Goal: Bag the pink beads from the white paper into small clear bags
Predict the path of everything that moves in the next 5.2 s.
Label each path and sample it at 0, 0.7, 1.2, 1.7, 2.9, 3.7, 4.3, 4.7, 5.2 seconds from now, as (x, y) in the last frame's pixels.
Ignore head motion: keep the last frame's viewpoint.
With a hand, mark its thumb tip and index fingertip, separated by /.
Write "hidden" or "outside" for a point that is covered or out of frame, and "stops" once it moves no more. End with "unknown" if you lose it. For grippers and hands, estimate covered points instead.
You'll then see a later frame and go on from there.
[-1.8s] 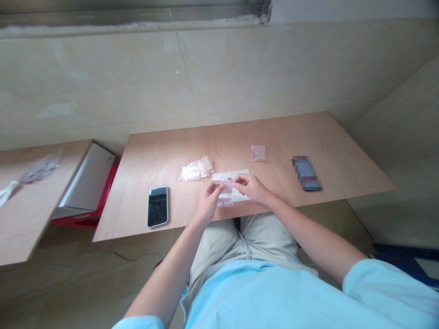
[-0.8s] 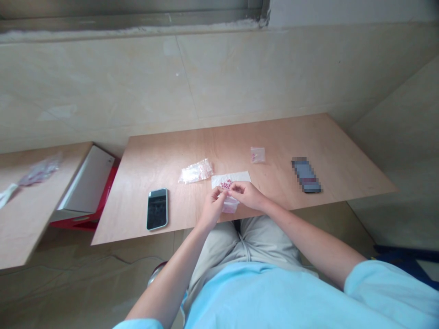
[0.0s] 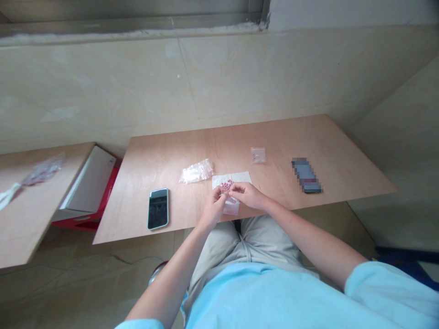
small clear zip bag: (231, 205) (229, 205) (228, 204) (226, 202) (256, 152) stops
small clear zip bag: hidden hidden hidden hidden hidden hidden (197, 167) (222, 192) (219, 200)
left hand: (230, 192)/(228, 196) (229, 190)/(230, 193) (228, 191)/(227, 194) (221, 185)/(221, 190) (227, 192)/(226, 184) (202, 176)/(198, 164) (203, 174)/(200, 161) (232, 200)/(233, 191) (234, 221)/(236, 212)
right hand: (229, 193)/(232, 197) (229, 191)/(236, 197) (228, 192)/(235, 197) (227, 189)/(237, 201) (258, 151)/(260, 147) (241, 184)/(240, 185) (239, 188)/(236, 188) (234, 207)/(223, 198) (235, 228)/(231, 227)

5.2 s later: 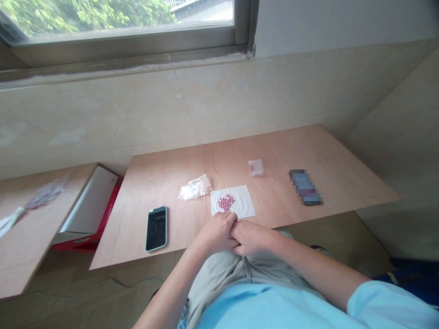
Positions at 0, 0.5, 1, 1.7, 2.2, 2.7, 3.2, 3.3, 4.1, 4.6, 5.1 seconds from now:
left hand: (234, 240)/(236, 230) (218, 225)/(220, 218) (217, 221)/(218, 214) (221, 221)/(221, 215) (221, 222)/(221, 216) (222, 222)/(222, 218) (222, 222)/(223, 220) (222, 222)/(224, 220) (225, 216)/(222, 210) stops
right hand: (236, 247)/(232, 246) (229, 236)/(216, 233) (232, 216)/(230, 215) (230, 218)/(228, 216) (230, 218)/(229, 217) (229, 219)/(227, 215) (229, 219)/(226, 215) (229, 218)/(227, 215) (228, 208)/(225, 208) (237, 206)/(233, 199) (238, 205)/(239, 205)

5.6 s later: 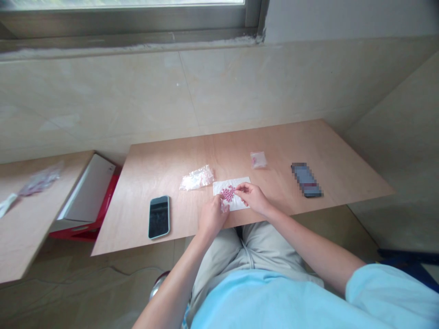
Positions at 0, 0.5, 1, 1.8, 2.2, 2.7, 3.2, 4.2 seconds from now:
small clear zip bag: (224, 207) (223, 205) (223, 206) (222, 203) (222, 203) (222, 204) (222, 202) (212, 206)
left hand: (226, 206)/(224, 200) (225, 205)/(223, 198) (226, 206)/(224, 199) (225, 204)/(223, 197) (225, 205)/(223, 199) (226, 205)/(224, 199) (227, 202)/(225, 198) (209, 188)/(216, 186)
right hand: (234, 192)/(233, 192) (235, 203)/(231, 201) (235, 203)/(233, 204) (240, 196)/(237, 192) (239, 197)/(238, 195) (238, 197)/(237, 197) (231, 196)/(231, 196) (233, 203)/(231, 202)

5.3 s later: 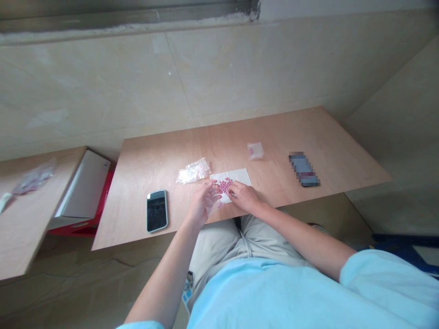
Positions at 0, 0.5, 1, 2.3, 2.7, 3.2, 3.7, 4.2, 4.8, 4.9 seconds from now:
small clear zip bag: (213, 202) (224, 202) (225, 205) (221, 205) (222, 202) (223, 204) (220, 204) stops
left hand: (213, 183)/(216, 182) (235, 201)/(234, 195) (230, 191)/(230, 191) (229, 191)/(226, 190) (234, 196)/(229, 195) (231, 191)/(229, 194) (224, 189)/(225, 189) stops
right hand: (229, 194)/(230, 195) (232, 183)/(230, 184) (240, 186)/(237, 186) (233, 194)/(232, 192) (233, 185)/(232, 185) (240, 181)/(238, 183) (236, 192)/(230, 186) (234, 193)/(231, 188) (232, 194)/(232, 194) (233, 194)/(233, 195)

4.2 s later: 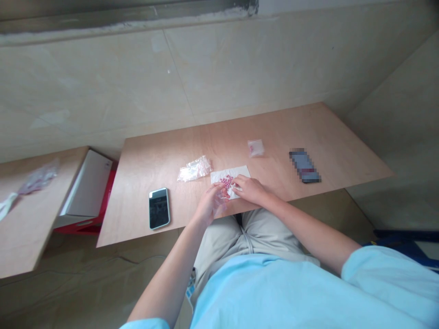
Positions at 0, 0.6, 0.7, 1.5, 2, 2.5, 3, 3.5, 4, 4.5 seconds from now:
small clear zip bag: (220, 202) (219, 202) (219, 202) (225, 193) (232, 194) (227, 190) stops

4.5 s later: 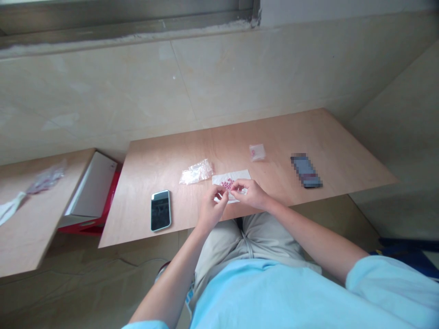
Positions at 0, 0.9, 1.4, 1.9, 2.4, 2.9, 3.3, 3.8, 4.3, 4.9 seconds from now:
small clear zip bag: (230, 196) (231, 196) (230, 197) (229, 199) (229, 200) (228, 202) (224, 196) (241, 167) (253, 149) (254, 150)
left hand: (228, 193)/(227, 195) (230, 193)/(230, 194) (228, 192)/(228, 193) (226, 190)/(226, 192) (226, 190)/(225, 192) (224, 189)/(225, 189) (220, 189)/(220, 192) (214, 187)/(215, 182) (214, 190)/(217, 188) (195, 183)/(197, 168)
right hand: (233, 192)/(232, 194) (232, 193)/(231, 194) (231, 192)/(232, 195) (230, 193)/(235, 198) (230, 193)/(242, 199) (230, 190)/(242, 200) (227, 192)/(228, 194) (243, 162)/(243, 164) (254, 141)/(257, 136) (252, 176)/(250, 176)

